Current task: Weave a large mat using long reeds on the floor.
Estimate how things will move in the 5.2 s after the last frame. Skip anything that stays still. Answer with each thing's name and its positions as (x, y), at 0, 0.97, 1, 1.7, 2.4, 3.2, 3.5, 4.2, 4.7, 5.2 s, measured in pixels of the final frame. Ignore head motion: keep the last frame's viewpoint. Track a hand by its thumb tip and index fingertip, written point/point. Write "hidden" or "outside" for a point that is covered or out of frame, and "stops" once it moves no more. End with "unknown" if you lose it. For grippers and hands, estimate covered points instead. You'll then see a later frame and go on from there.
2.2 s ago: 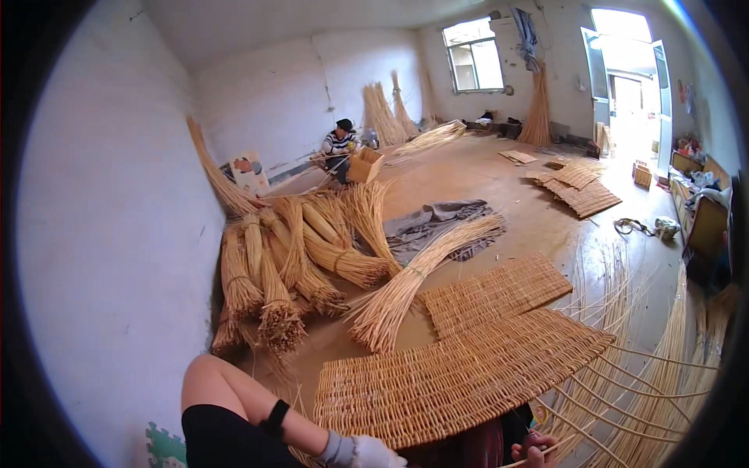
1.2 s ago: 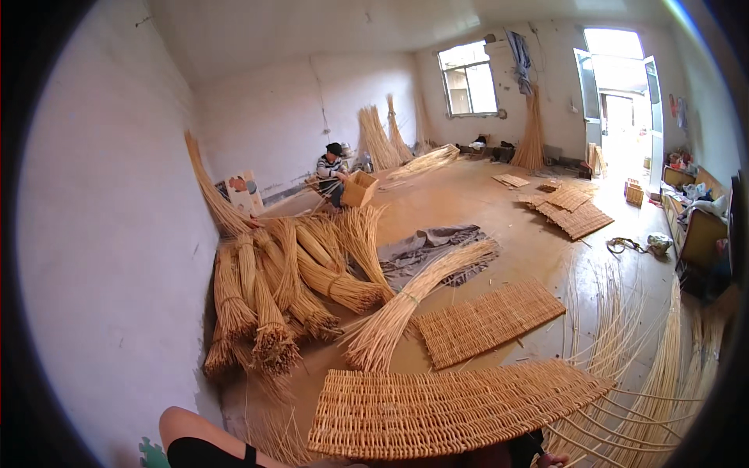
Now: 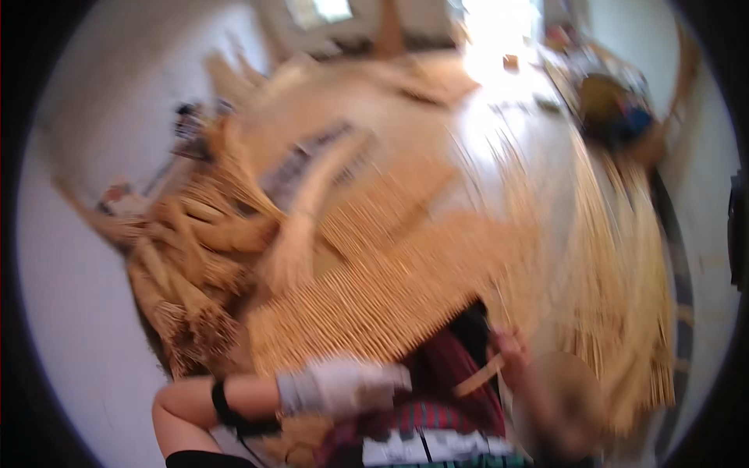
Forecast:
large woven reed mat: (392, 297) (402, 263) (404, 262) (385, 274) (395, 266) (428, 265) (437, 259) (429, 265) (422, 267) (407, 273)
long thick reed: (501, 362) (538, 361) (534, 360) (510, 343) (532, 345) (518, 353) (520, 354) (534, 356) (542, 354) (546, 358)
small pointed knife: (491, 332) hidden hidden hidden hidden (486, 347) (486, 347) (486, 347) hidden hidden
left hand: (382, 404)/(403, 386) (403, 374)/(419, 331) (403, 374)/(419, 331) (418, 359)/(430, 324) (418, 365)/(428, 328) (428, 362)/(447, 315) (424, 363)/(445, 316) (427, 362)/(447, 315) (429, 361)/(445, 315) (435, 356)/(450, 310)
right hand: (502, 343)/(500, 333) (526, 361)/(526, 363) (523, 359)/(524, 362) (487, 335)/(489, 331) (507, 336)/(510, 337) (492, 337)/(478, 333) (489, 340)/(474, 329) (491, 331)/(473, 331) (476, 348)/(472, 323) (512, 381)/(512, 377)

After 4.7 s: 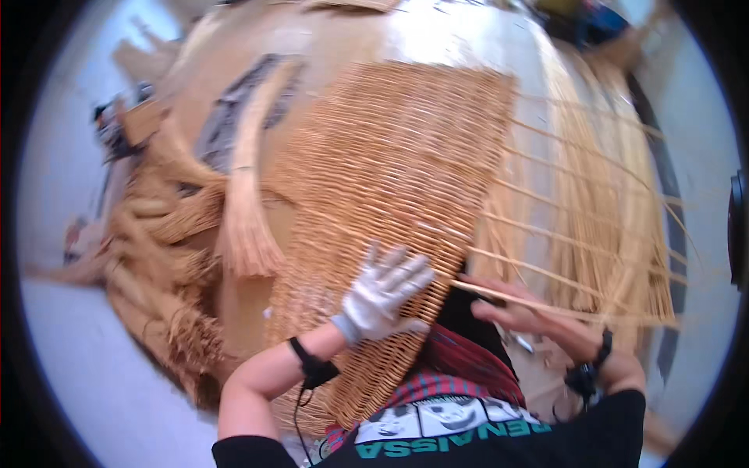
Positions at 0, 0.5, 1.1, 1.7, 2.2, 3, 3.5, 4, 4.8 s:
large woven reed mat: (386, 216) (369, 230) (362, 241) (359, 220) (356, 232) (369, 238) (375, 222) (381, 209) (382, 200)
long thick reed: (556, 310) (552, 292) (529, 291) (569, 298) (581, 302) (573, 324) (557, 323) (570, 315) (537, 310)
small pointed knife: hidden hidden (525, 286) (452, 307) (489, 293) (546, 267) (514, 277) (507, 267) (487, 290)
left hand: (424, 331)/(431, 275) (430, 327)/(435, 269) (402, 349)/(406, 290) (380, 349)/(362, 310) (375, 350)/(359, 312) (381, 351)/(373, 315) (386, 345)/(394, 313) (387, 347)/(403, 314) (386, 339)/(400, 316)
right hand: (477, 312)/(465, 276) (518, 321)/(516, 314) (504, 298)/(495, 286) (465, 309)/(452, 297) (464, 285)/(460, 272) (528, 285)/(536, 275) (512, 284)/(499, 276) (506, 285)/(493, 277) (469, 301)/(473, 292)

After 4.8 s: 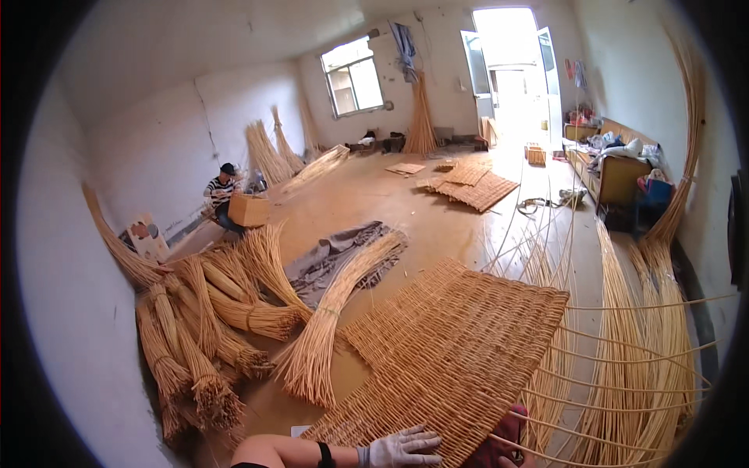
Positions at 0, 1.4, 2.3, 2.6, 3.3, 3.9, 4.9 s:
large woven reed mat: (456, 372) (446, 372) (431, 394) stops
left hand: outside/(441, 457) (435, 458)/(444, 420) (441, 459)/(463, 434) (442, 458)/(463, 435) (441, 456)/(461, 431) (441, 454)/(460, 431) (443, 458)/(459, 421)
right hand: (499, 457)/(503, 452) (498, 460)/(504, 449) (499, 458)/(507, 442) (502, 459)/(508, 447) (501, 456)/(513, 434) (501, 456)/(509, 439) outside/(512, 445)

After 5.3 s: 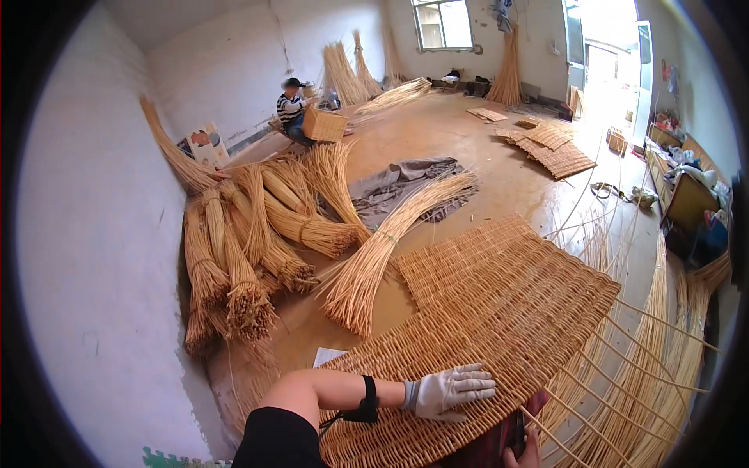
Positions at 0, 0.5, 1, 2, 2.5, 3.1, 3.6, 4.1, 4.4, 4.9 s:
large woven reed mat: (472, 347) (473, 347) (486, 343) (489, 333) (494, 332) (480, 339) (479, 340) (478, 337) (480, 336) (483, 350)
long thick reed: (568, 452) (570, 455) (585, 466) outside outside (536, 422) (540, 423) (546, 430) (548, 432) (578, 457)
small pointed knife: (518, 436) (517, 434) (526, 443) (513, 435) (515, 441) hidden hidden hidden (529, 438) (515, 452)
right hand: (505, 450)/(522, 428) (505, 448)/(524, 426) (510, 457)/(519, 446) (501, 443)/(517, 429) (500, 447)/(507, 442) (511, 445)/(535, 426) (509, 447)/(530, 428) (508, 450)/(524, 432) (506, 450)/(523, 431) (500, 459)/(514, 441)

